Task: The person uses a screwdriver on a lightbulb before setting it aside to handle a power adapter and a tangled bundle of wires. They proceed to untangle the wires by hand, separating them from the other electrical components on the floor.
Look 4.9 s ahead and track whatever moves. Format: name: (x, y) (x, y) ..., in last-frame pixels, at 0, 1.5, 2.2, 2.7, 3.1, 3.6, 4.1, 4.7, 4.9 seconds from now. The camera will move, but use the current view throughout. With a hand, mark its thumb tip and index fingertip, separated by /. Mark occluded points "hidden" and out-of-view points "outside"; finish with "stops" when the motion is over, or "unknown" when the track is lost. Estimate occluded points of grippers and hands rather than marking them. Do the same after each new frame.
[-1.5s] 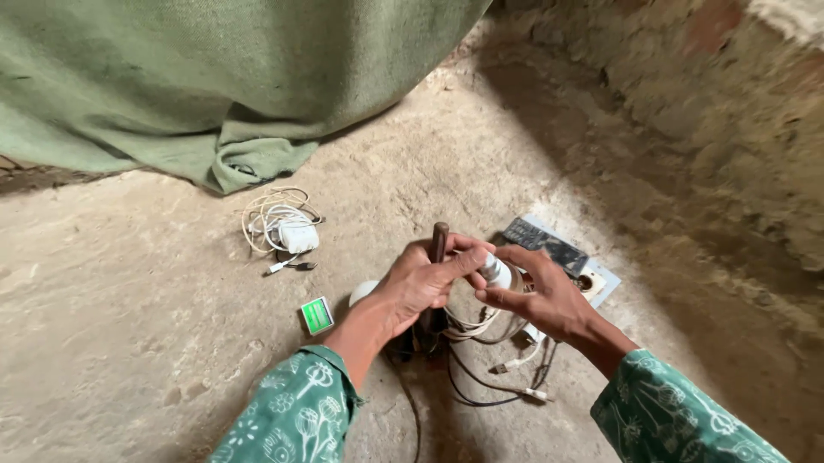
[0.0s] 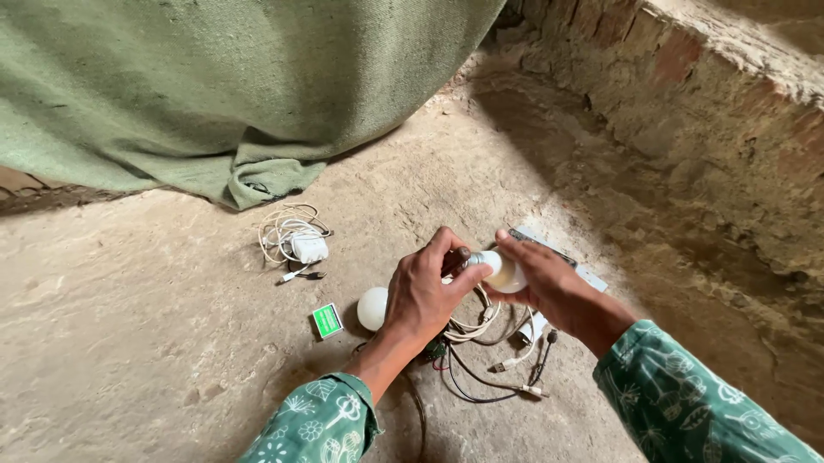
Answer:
white LED bulb with metal base: (498, 270) (340, 249) stops
brown-handled screwdriver: (456, 261) hidden (439, 313) (434, 308) (422, 314) (450, 360) (405, 308) (443, 304) (444, 304)
black power adapter casing: hidden (443, 328) (446, 334) (485, 302) (486, 312) (479, 306) (475, 324) (472, 331) (472, 331)
small green circuit board with black wire: (435, 349) (435, 349) (435, 349) (435, 349) (435, 349) (435, 334) (434, 320) (463, 328) (464, 327)
left hand: (488, 269)/(463, 256) (335, 271)/(324, 273) (438, 334)/(421, 325) (444, 318)/(433, 321) (413, 311)/(405, 319) (434, 366)/(436, 349) (435, 310)/(435, 318) (472, 313)/(443, 318) (472, 313)/(449, 310)
right hand: (505, 233)/(489, 257) (442, 278)/(445, 279) (451, 328)/(452, 318) (500, 307)/(490, 280) (501, 303)/(499, 305) (492, 299)/(486, 297) (492, 317)/(479, 315) (488, 313)/(472, 316) (489, 307)/(473, 318)

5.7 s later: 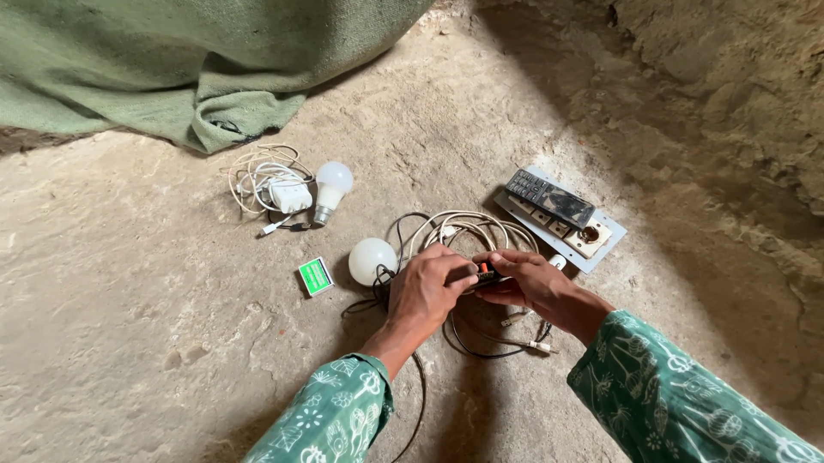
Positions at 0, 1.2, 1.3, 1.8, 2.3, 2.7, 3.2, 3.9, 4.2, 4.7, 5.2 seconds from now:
brown-handled screwdriver: (462, 271) (418, 257) (414, 274) (415, 264) (418, 253) (396, 245) (395, 258) (381, 257) (370, 260) (370, 267) (389, 277)
black power adapter casing: (485, 274) (474, 277) (476, 271) (479, 267) (478, 271) (475, 273) (476, 272) (487, 267) (492, 264) (500, 261) (500, 261)
black adapter cover with plug pins: (406, 314) (406, 314) (406, 314) (449, 281) (450, 277) (426, 256) (430, 277) (425, 278) (417, 280) (406, 283) (413, 282)
left hand: (475, 281)/(469, 269) (434, 265)/(427, 273) (426, 292)/(419, 289) (439, 287)/(432, 277) (443, 268)/(428, 277) (432, 264)/(416, 254) (433, 276)/(416, 251) (423, 281)/(403, 252) (412, 281)/(396, 254) (408, 290)/(392, 267) (419, 302)/(406, 270)
right hand: (497, 258)/(474, 263) (494, 268)/(478, 267) (496, 261)/(481, 260) (497, 256)/(484, 256) (496, 259)/(482, 262) (498, 263)/(488, 257) (479, 270)/(479, 252) (440, 281)/(451, 288) (433, 285)/(437, 283) (430, 302)/(427, 279) (433, 275)/(447, 287)

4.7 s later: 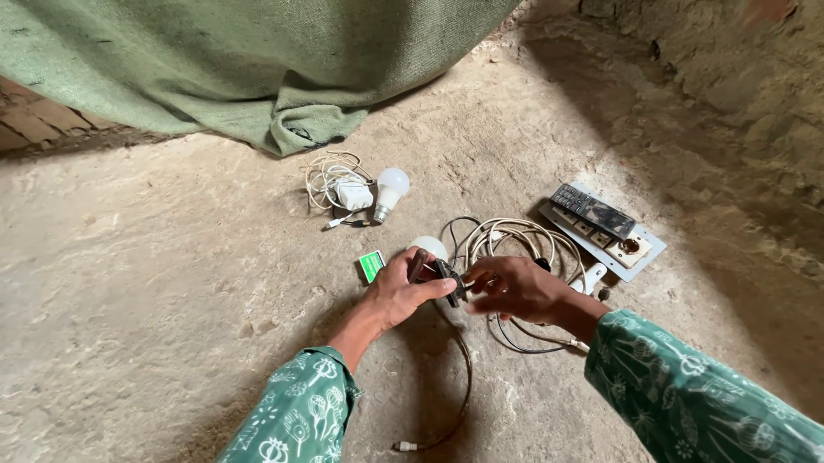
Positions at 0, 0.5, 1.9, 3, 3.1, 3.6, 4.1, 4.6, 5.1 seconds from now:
brown-handled screwdriver: (416, 265) (433, 275) (476, 253) (503, 269) (503, 269) (510, 268) (508, 260) (501, 256) (507, 263)
black power adapter casing: (541, 265) (541, 265) (519, 280) (517, 279) (517, 278) (517, 277) (511, 276) stops
black adapter cover with plug pins: (449, 282) (455, 281) (495, 258) (521, 268) stops
small green circuit board with black wire: hidden (533, 265) (515, 281) hidden hidden hidden hidden hidden hidden
left hand: (452, 287)/(435, 267) (462, 299)/(449, 270) (507, 270)/(485, 260) (515, 287)/(506, 267) (516, 287)/(507, 269) (519, 286)/(507, 271) (520, 284)/(508, 267) (518, 284)/(500, 276) (517, 284)/(501, 276)
right hand: (471, 301)/(466, 281) (473, 276)/(485, 289) (539, 300)/(531, 263) (524, 290)/(515, 268) (523, 291)/(515, 267) (525, 291)/(512, 271) (522, 289)/(513, 268) stops

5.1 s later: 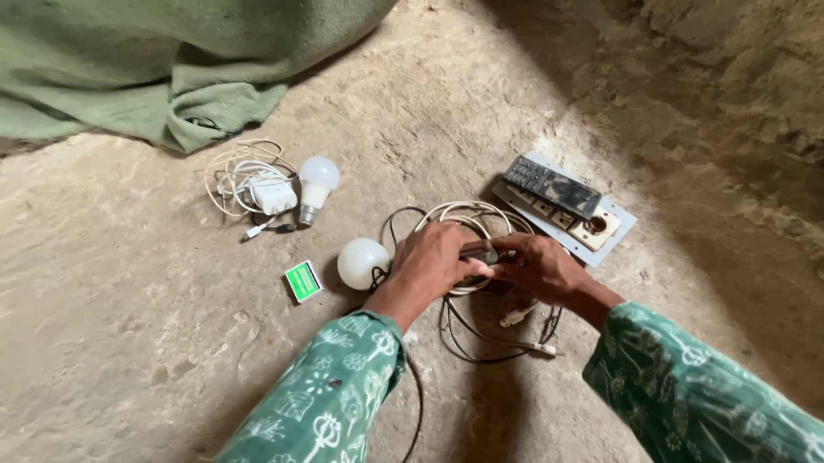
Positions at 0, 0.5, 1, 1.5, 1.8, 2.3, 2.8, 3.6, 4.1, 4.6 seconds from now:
brown-handled screwdriver: (472, 248) (462, 241) (462, 239) (451, 240) (451, 262) (453, 256) (449, 247) (438, 250) (460, 261) (443, 255)
black power adapter casing: (478, 260) (474, 262) (472, 261) (465, 265) (469, 250) (478, 249) (478, 242) (472, 241) (477, 247) (477, 251)
black adapter cover with plug pins: (487, 255) (483, 252) (482, 251) (473, 250) (477, 231) (483, 233) (495, 233) (480, 260) (488, 267) (487, 269)
left hand: (483, 272)/(467, 263) (482, 265)/(470, 248) (481, 263)/(463, 256) (481, 258)/(450, 242) (470, 285)/(452, 227) (469, 274)/(461, 236) (467, 265)/(463, 227) (463, 268)/(450, 231) (469, 277)/(458, 236) (466, 281)/(461, 234)
right hand: (489, 274)/(479, 247) (487, 272)/(483, 252) (485, 271)/(483, 248) (479, 264)/(473, 236) (493, 245)/(489, 228) (493, 268)/(490, 235) (489, 243)/(483, 221) (495, 269)/(474, 217) (496, 265)/(475, 228) (495, 268)/(478, 233)

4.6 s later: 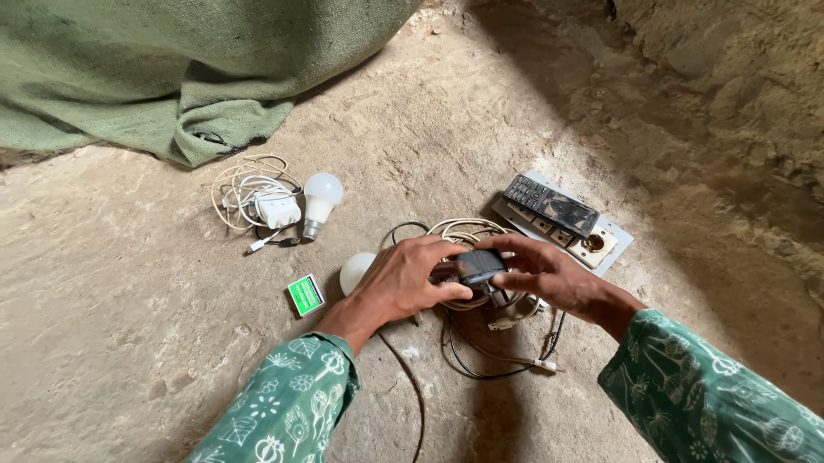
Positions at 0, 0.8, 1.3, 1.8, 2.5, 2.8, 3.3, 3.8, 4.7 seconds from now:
brown-handled screwdriver: (445, 269) (451, 268) (457, 271) (458, 272) (450, 263) (451, 267) (458, 266) (433, 253) (436, 256)
black power adapter casing: (479, 265) (481, 262) (489, 265) (490, 263) (479, 263) (479, 266) (471, 267) (473, 264) (468, 252)
black adapter cover with plug pins: (489, 283) (481, 278) (491, 277) (491, 276) (490, 274) (485, 283) (480, 281) (475, 279) (476, 273)
left hand: (468, 295)/(463, 248) (466, 291)/(461, 249) (455, 277)/(463, 269) (449, 279)/(465, 264) (468, 285)/(463, 248) (469, 291)/(461, 253) (461, 286)/(455, 259) (453, 266)/(451, 240) (455, 275)/(457, 229)
right hand: (497, 281)/(479, 247) (479, 283)/(466, 249) (484, 291)/(473, 256) (482, 289)/(472, 253) (482, 283)/(469, 250) (482, 288)/(468, 254) (479, 281)/(466, 253) (502, 254)/(475, 253) (506, 264)/(481, 240)

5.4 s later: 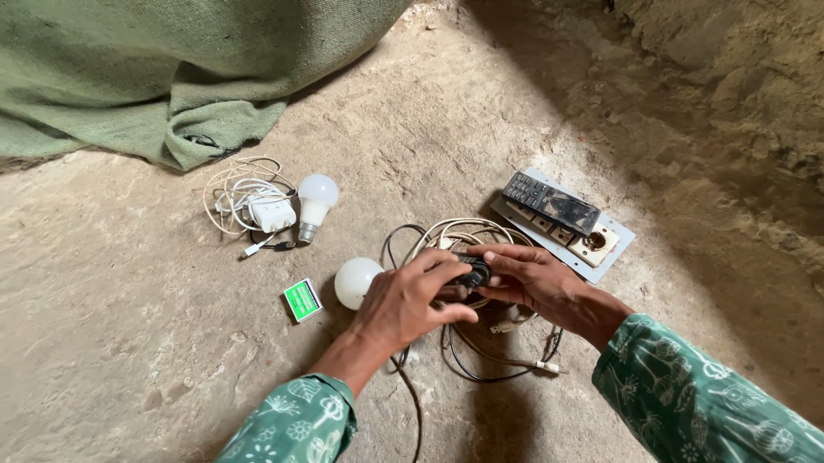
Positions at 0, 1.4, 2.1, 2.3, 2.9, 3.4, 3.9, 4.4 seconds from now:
brown-handled screwdriver: (451, 293) (434, 267) (469, 280) (482, 282) (468, 267) (454, 261) (439, 254) (438, 254)
black power adapter casing: (471, 269) (476, 266) (488, 270) (489, 268) (481, 262) (479, 263) (473, 262) (470, 259)
black adapter cover with plug pins: (476, 277) (463, 264) (483, 267) (484, 266) (478, 258) (478, 266) (478, 276) (472, 274)
left hand: (470, 319)/(465, 269) (450, 272)/(445, 254) (454, 266)/(468, 258) (461, 267)/(468, 258) (447, 261)/(459, 249) (475, 259)/(463, 251) (457, 279)/(455, 252) (454, 285)/(450, 237)
right hand: (492, 259)/(472, 253) (487, 271)/(479, 257) (517, 252)/(482, 252) (515, 252)/(478, 252) (500, 252)/(474, 244) (494, 260)/(474, 243) (501, 271)/(477, 245) (494, 272)/(478, 240)

